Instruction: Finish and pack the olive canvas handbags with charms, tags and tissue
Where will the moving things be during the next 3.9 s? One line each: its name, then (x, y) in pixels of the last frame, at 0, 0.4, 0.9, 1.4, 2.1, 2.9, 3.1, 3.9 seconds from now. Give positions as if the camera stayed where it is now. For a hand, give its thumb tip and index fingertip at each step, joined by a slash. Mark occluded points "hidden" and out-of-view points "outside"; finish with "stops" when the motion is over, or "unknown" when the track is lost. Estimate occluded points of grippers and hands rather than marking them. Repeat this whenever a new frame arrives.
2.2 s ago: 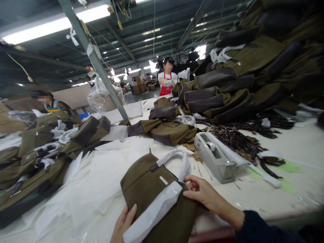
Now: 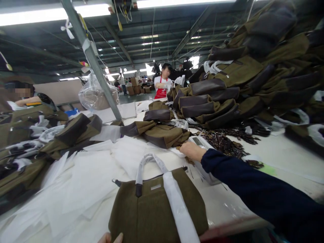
olive canvas handbag with white-wrapped handles and strap: hidden hidden hidden (166, 203) (163, 204) (164, 210) (165, 210) (171, 218)
brown paper hang tag with string: hidden hidden hidden (186, 145) hidden hidden hidden (142, 214)
right hand: (184, 150)/(183, 153) (183, 158)/(184, 161) (178, 140)/(178, 142) (185, 120)/(183, 122) (156, 176)/(156, 178) (155, 179)/(151, 183) (157, 180)/(156, 183) (148, 189)/(151, 193)

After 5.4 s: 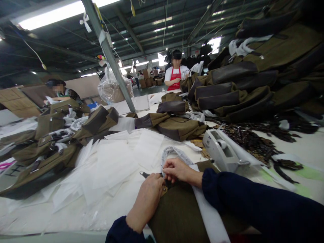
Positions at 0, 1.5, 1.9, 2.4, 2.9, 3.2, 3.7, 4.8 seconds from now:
left hand: (164, 185)/(166, 190) (161, 178)/(161, 180) (161, 179)/(161, 181) (163, 178)/(163, 179) (163, 176)/(163, 177) (164, 177)/(165, 177) (161, 177)/(161, 174) (165, 178)/(164, 183)
right hand: (163, 171)/(164, 172) (166, 178)/(164, 179) (167, 179)/(166, 181) (166, 179)/(166, 180) (166, 177)/(166, 179) (167, 180)/(168, 181) (165, 176)/(166, 177) (167, 178)/(168, 179)

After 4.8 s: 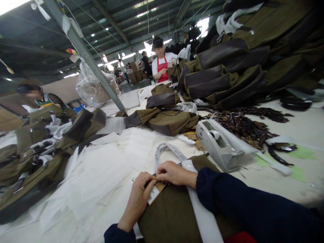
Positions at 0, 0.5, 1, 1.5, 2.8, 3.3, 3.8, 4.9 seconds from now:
olive canvas handbag with white-wrapped handles and strap: (177, 205) (177, 205) (177, 205) (183, 203) (131, 188) (154, 178) (160, 186) (142, 197)
brown paper hang tag with string: (155, 191) (157, 191) (157, 192) (153, 192) (123, 218) (131, 195) hidden hidden
left hand: (156, 180)/(156, 185) (157, 180)/(158, 185) (157, 180)/(158, 185) (145, 193)/(137, 184) unknown
right hand: (160, 180)/(160, 181) (161, 178)/(160, 180) (159, 177)/(159, 179) (178, 155)/(176, 150) (166, 148)/(167, 155) (159, 161)/(157, 161) (177, 239)/(192, 242) (156, 175)/(157, 182)

